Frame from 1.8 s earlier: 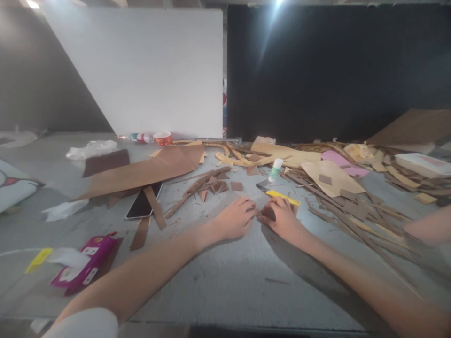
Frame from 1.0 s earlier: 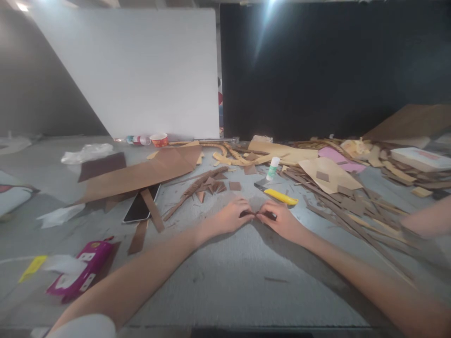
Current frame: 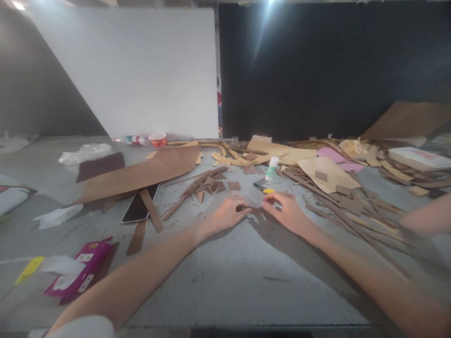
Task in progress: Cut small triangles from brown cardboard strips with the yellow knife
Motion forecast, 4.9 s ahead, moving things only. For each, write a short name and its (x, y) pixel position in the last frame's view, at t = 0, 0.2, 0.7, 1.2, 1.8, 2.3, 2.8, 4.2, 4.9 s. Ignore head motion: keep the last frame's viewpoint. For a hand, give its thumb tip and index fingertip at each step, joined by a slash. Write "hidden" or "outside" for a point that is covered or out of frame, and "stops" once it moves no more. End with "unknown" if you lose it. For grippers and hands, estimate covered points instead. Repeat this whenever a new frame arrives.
left hand: (253, 209)/(248, 215) (253, 211)/(248, 216) (245, 219)/(255, 214) (244, 220)/(254, 214) (245, 225)/(257, 214) (243, 224)/(252, 217) (242, 225)/(247, 216) (249, 227)/(253, 214) (249, 227)/(254, 216)
right hand: (264, 203)/(264, 204) (254, 213)/(257, 216) (255, 205)/(254, 205) (256, 207)/(254, 205) (256, 205)/(257, 206) (257, 213)/(258, 218) (254, 217)/(254, 222) (261, 205)/(259, 205) (257, 206)/(260, 208)

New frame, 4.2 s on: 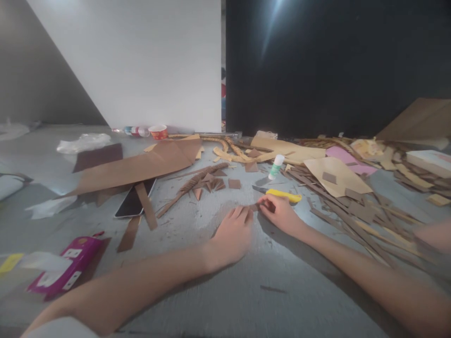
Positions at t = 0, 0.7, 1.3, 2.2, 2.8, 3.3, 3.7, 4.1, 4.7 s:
left hand: (248, 229)/(253, 215) (248, 229)/(253, 217) (249, 229)/(254, 215) (249, 227)/(255, 216) (248, 227)/(254, 215) (248, 228)/(255, 216) (249, 227)/(256, 222) (244, 223)/(254, 216) (243, 218)/(256, 215)
right hand: (262, 206)/(259, 206) (258, 207)/(260, 209) (259, 211)/(256, 214) (262, 212)/(263, 219) (262, 215)/(259, 218) (263, 216)/(260, 217) (263, 217)/(261, 215) (259, 221)/(261, 217) (263, 215)/(260, 214)

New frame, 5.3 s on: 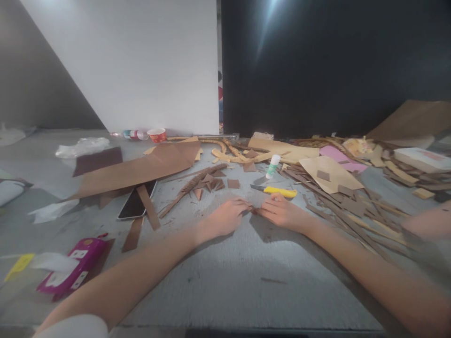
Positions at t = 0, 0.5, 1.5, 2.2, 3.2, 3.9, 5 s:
left hand: (239, 211)/(254, 212) (240, 212)/(255, 213) (237, 215)/(255, 213) (242, 221)/(255, 217) (239, 213)/(254, 216) (253, 211)/(251, 214) (242, 218)/(253, 217)
right hand: (263, 214)/(256, 213) (258, 213)/(257, 216) (256, 207)/(261, 212) (257, 205)/(258, 209) (255, 212)/(257, 216) (254, 211)/(258, 212) (260, 211)/(258, 212)

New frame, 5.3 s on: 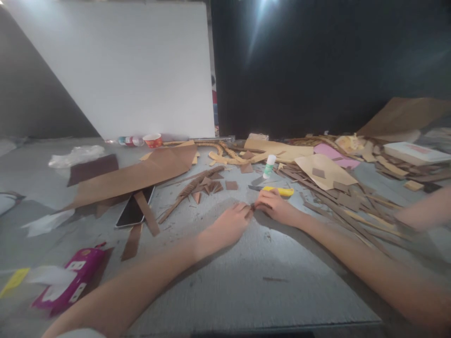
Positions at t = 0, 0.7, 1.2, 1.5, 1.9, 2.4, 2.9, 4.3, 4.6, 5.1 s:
right hand: (256, 205)/(255, 210) (250, 204)/(258, 208) (250, 204)/(259, 208) (257, 206)/(257, 212) (259, 210)/(268, 220) (258, 214)/(268, 226) (259, 196)/(257, 205) (256, 208)/(258, 213) (258, 210)/(262, 216) (262, 212)/(260, 219)

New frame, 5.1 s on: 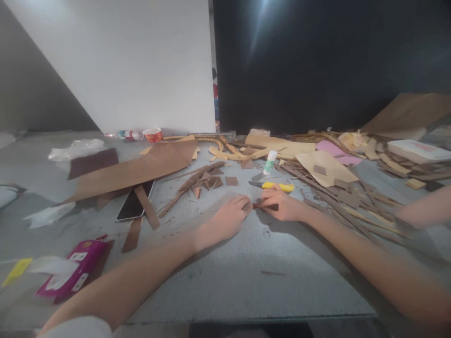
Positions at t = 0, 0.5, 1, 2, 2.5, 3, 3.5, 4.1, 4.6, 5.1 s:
small brown cardboard piece: (254, 205) (255, 206) (253, 207) (246, 194) (241, 194) (242, 191) (241, 190) (239, 190) (240, 192) (242, 193)
left hand: (239, 216)/(255, 211) (241, 217)/(256, 210) (239, 216)/(256, 212) (244, 195)/(243, 202) (242, 194)/(242, 201) (240, 192)/(239, 200) (239, 190)/(239, 199) (238, 187)/(237, 191) (240, 189)/(238, 198) (242, 193)/(242, 199)
right hand: (261, 208)/(259, 215) (264, 211)/(265, 220) (258, 212)/(261, 218) (248, 194)/(250, 198) (241, 194)/(247, 205) (249, 189)/(245, 193) (247, 190)/(240, 193) (245, 192)/(237, 194) (242, 192)/(243, 199) (242, 192)/(244, 200)

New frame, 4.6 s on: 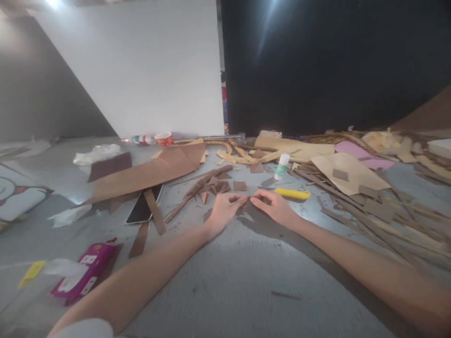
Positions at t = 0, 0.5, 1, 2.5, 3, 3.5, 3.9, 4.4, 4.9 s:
left hand: (249, 195)/(247, 205) (251, 200)/(251, 206) (250, 198)/(251, 206) (253, 200)/(250, 207) (252, 200)/(249, 210) stops
right hand: (251, 199)/(252, 205) (251, 198)/(253, 207) (252, 201)/(248, 196) (254, 197)/(256, 205) (252, 198)/(251, 201) (253, 197)/(254, 203) stops

